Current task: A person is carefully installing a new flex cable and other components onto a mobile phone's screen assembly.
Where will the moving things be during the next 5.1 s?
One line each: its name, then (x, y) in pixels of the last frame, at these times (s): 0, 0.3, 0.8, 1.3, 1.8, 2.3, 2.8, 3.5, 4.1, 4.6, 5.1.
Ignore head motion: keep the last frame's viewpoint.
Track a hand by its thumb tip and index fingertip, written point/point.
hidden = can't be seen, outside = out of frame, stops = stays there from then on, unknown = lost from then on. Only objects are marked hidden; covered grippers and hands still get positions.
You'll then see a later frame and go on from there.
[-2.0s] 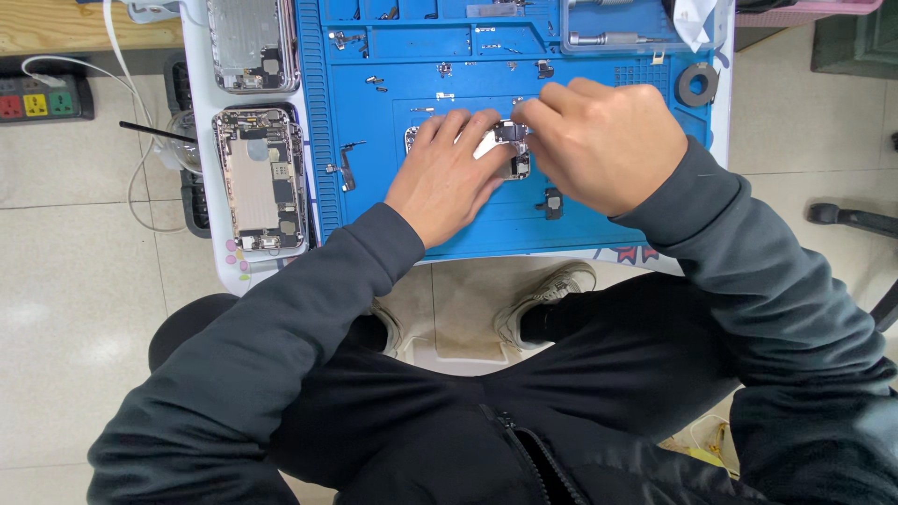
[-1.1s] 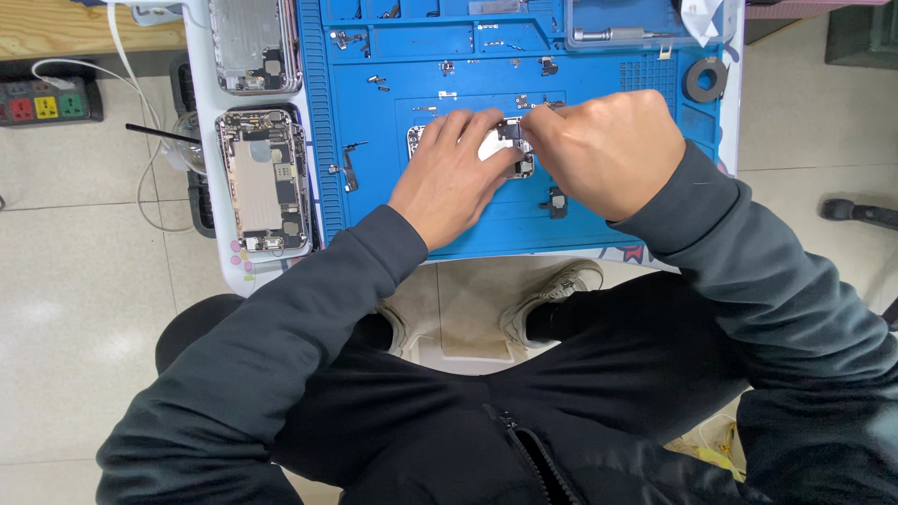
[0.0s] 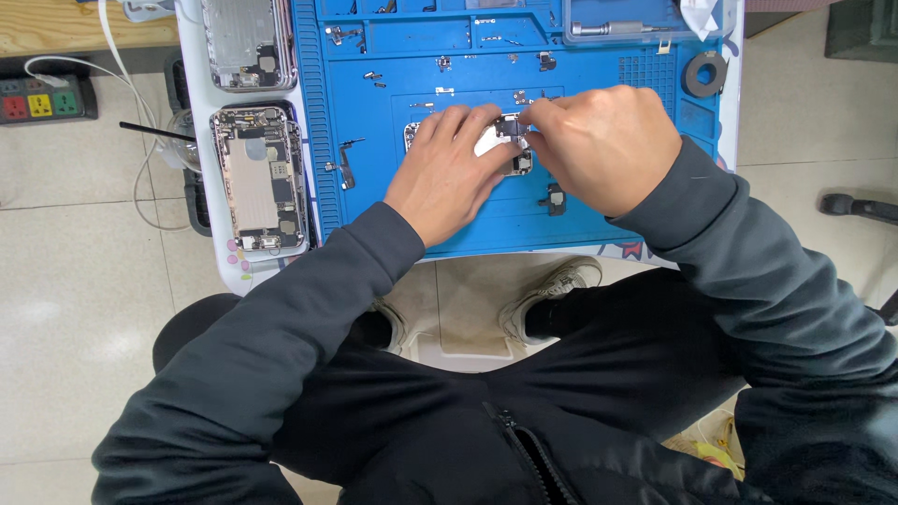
blue precision screwdriver: hidden hidden hidden hidden hidden hidden hidden (531, 129) (706, 54) (714, 82) (713, 125)
left hand: (499, 170)/(512, 146) (501, 169)/(511, 149) (498, 173)/(507, 145) (498, 173)/(508, 143) (499, 172)/(509, 143) (499, 172)/(509, 142) (499, 172)/(509, 144) (499, 171)/(514, 142) (482, 168)/(521, 149) stops
right hand: (528, 129)/(545, 128) (530, 124)/(544, 117) (535, 117)/(562, 147) (530, 125)/(557, 136) (538, 132)/(533, 120) (535, 118)/(552, 131) (532, 130)/(529, 113) (523, 133)/(536, 112) (695, 53)/(705, 15) (719, 93)/(726, 69) (716, 121)/(731, 111)

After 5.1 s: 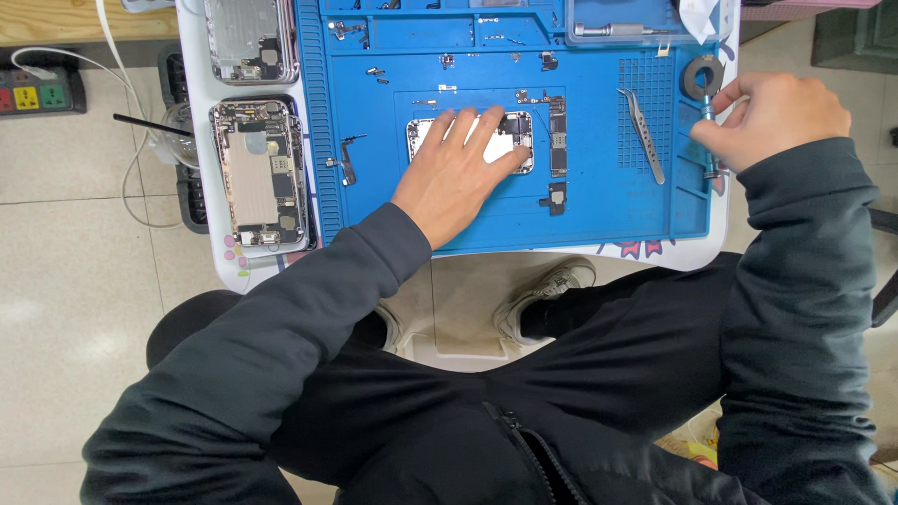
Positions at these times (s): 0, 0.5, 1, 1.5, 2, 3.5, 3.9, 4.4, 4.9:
small black speaker module: (556, 199) (556, 199) (556, 199) (556, 199) (556, 199) (550, 224) (545, 157) (521, 122) (534, 126)
left hand: (481, 162)/(521, 148) (499, 171)/(518, 129) (509, 174)/(518, 119) (513, 175)/(516, 120) (493, 176)/(511, 129) (498, 144)/(491, 147) (493, 149)/(490, 152) (492, 142)/(485, 150) (497, 142)/(491, 148)
right hand: (708, 126)/(723, 116) (706, 130)/(713, 128) (687, 112)/(724, 126) (597, 170)/(600, 163) (552, 216)/(559, 180) (550, 225)/(549, 220) (554, 159)/(544, 152) (531, 128)/(528, 107) (545, 128)/(551, 111)

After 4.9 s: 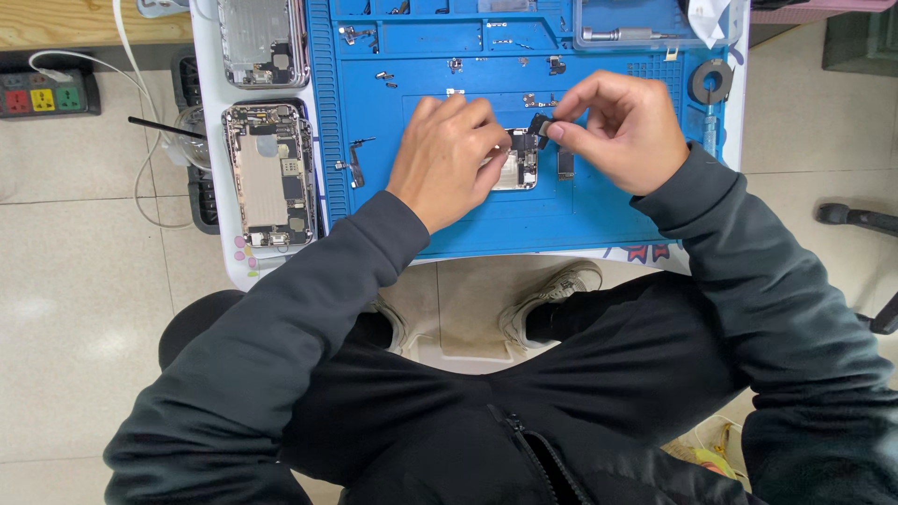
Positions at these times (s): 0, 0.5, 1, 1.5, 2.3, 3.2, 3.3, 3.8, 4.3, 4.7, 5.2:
curved metal tweezers: (645, 130) (645, 130) (645, 130) (626, 81) (538, 150) (537, 151) (537, 150) (532, 153) (534, 135) (558, 122) (547, 129)
small black speaker module: (542, 128) (532, 129) (522, 117) (516, 112) (503, 112) (486, 115) (486, 115) (484, 113) (472, 107) (487, 116) (487, 118)
left hand: (504, 144)/(499, 150) (534, 133)/(543, 137) (524, 125)/(526, 131) (518, 123)/(518, 108) (507, 119)/(516, 112) (502, 117)/(511, 114) (502, 116)/(510, 115) (501, 114)/(510, 112) (494, 106)/(499, 111) (510, 117)/(515, 112) (511, 122)/(517, 113)
right hand: (553, 130)/(559, 113) (561, 128)/(556, 118) (647, 112)/(668, 108) (633, 97)/(645, 87) (545, 153)/(541, 143) (544, 152)/(539, 142) (544, 152)/(541, 141) (545, 151)/(539, 143) (563, 135)/(558, 125) (569, 127)/(568, 114) (566, 126)/(558, 127)

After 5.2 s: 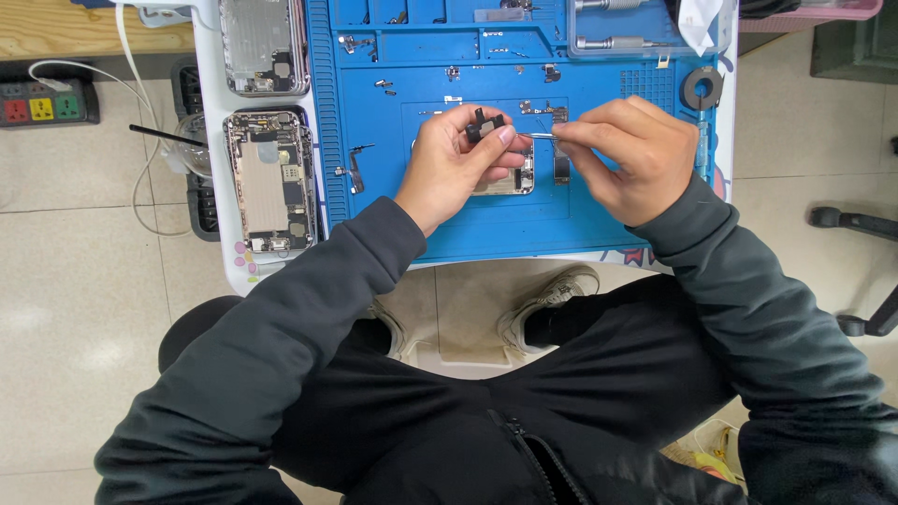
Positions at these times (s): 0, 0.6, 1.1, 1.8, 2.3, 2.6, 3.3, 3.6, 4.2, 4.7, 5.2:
curved metal tweezers: (547, 136) (544, 139) (567, 134) (562, 136) (563, 137) (562, 136) (561, 132) (558, 133) (558, 134) (560, 134) (563, 127)
left hand: (508, 130)/(514, 122) (509, 133)/(514, 122) (513, 135)/(520, 125) (513, 135)/(519, 124) (513, 134)/(516, 124) (513, 134)/(517, 121) (514, 137)/(520, 123) (516, 137)/(524, 121) (517, 135)/(525, 121) (517, 134)/(526, 122) (519, 128)/(530, 131)
right hand: (561, 133)/(555, 134) (560, 137)/(552, 134) (574, 125)/(561, 128) (565, 130)/(558, 126) (564, 132)/(557, 127) (565, 131)/(557, 127) (566, 126)/(558, 123) (565, 128)/(556, 125) (564, 130)/(556, 126) (568, 128)/(556, 125) (580, 125)/(564, 125)

